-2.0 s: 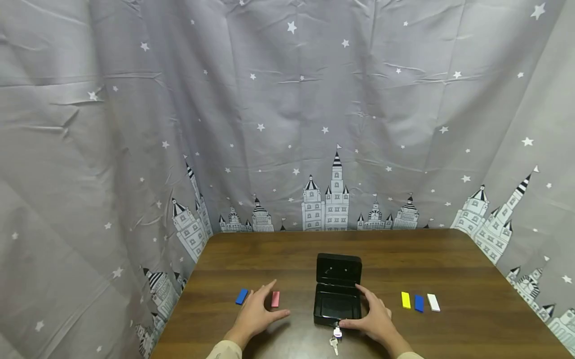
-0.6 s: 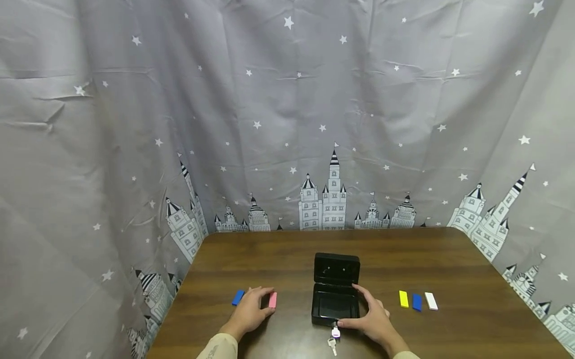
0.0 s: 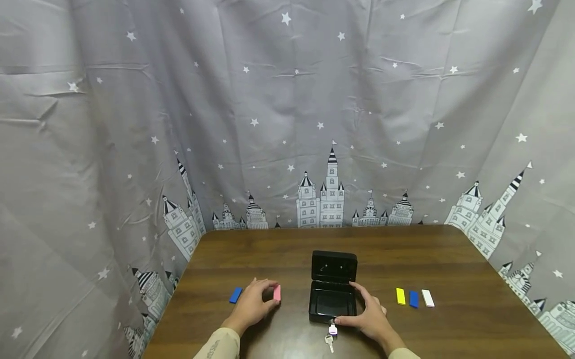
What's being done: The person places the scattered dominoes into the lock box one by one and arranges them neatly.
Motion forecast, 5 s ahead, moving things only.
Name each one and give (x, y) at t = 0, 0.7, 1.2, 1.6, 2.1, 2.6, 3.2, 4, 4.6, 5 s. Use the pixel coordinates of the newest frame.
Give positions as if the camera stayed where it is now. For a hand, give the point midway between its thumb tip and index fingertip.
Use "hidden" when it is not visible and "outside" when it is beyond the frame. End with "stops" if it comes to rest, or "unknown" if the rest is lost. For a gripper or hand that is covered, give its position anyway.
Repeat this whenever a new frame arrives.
pink domino: (277, 293) (297, 288) (307, 288) (316, 289) (327, 292) (337, 297) (344, 300) (346, 302) stops
left hand: (268, 291) (287, 286) (298, 286) (307, 288) (318, 292) (327, 298) (334, 301) stops

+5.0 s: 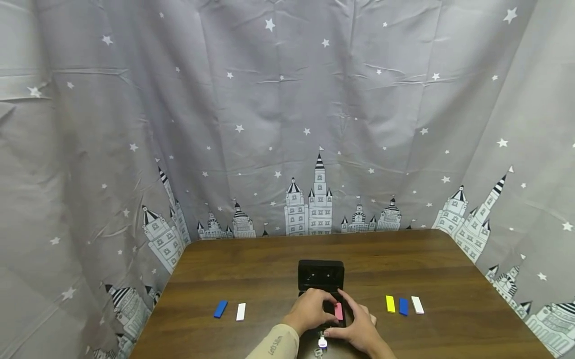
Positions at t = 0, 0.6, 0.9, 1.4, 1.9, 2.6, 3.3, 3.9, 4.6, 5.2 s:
white domino: (241, 311) (241, 311) (241, 311) (241, 311) (241, 311) (241, 311) (241, 312) (242, 312) (247, 310) (255, 305)
left hand: (326, 311) (320, 301) (308, 299) (282, 294) (263, 298) (244, 305) (234, 313) (231, 312) (239, 310) (247, 305)

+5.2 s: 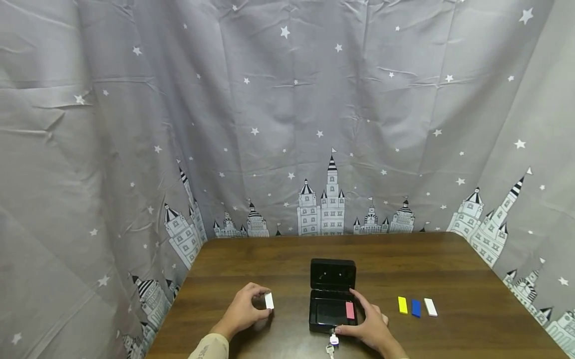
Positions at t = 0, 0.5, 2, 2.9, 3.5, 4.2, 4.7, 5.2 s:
white domino: (269, 300) (279, 298) (328, 305) (340, 308) stops
left hand: (260, 300) (272, 298) (318, 305) (330, 309) (333, 309) (332, 310) (331, 309) (328, 303)

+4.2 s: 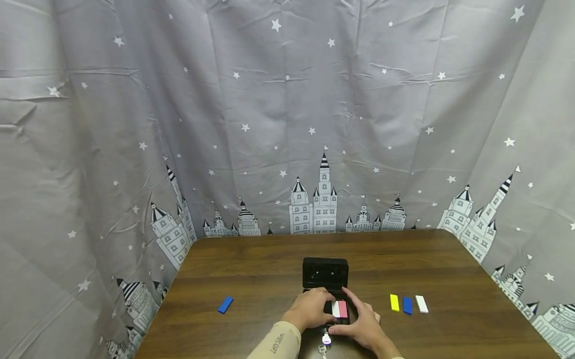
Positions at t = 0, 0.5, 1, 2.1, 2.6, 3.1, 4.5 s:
left hand: (324, 309) (323, 308) (321, 302) (266, 295) (247, 298) (230, 299) (222, 303)

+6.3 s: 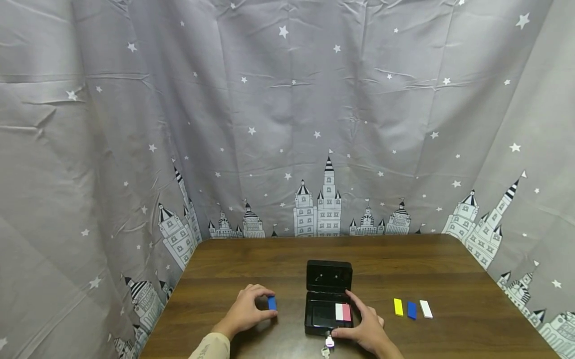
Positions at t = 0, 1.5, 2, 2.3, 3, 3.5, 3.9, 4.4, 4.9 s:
blue domino: (272, 303) (312, 306) (322, 307) (327, 308) (331, 311) stops
left hand: (266, 303) (306, 305) (316, 307) (320, 307) (324, 312) (325, 312) (326, 311) (312, 300) (307, 303)

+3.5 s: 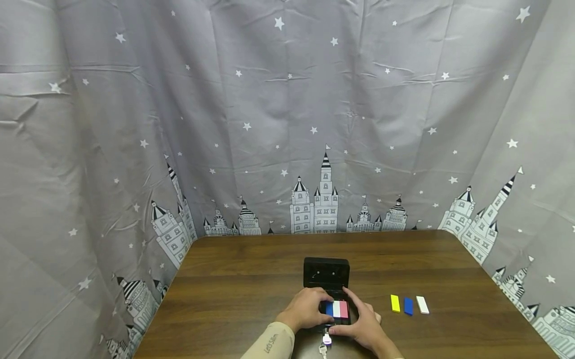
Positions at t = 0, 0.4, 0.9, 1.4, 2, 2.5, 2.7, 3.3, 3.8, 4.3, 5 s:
left hand: (322, 310) (323, 309) (309, 298) (304, 301) (309, 301) stops
right hand: (326, 306) (326, 306) (326, 306) (325, 306) (326, 307) (326, 307) (327, 306) (357, 290) (382, 292) (394, 299) (408, 302)

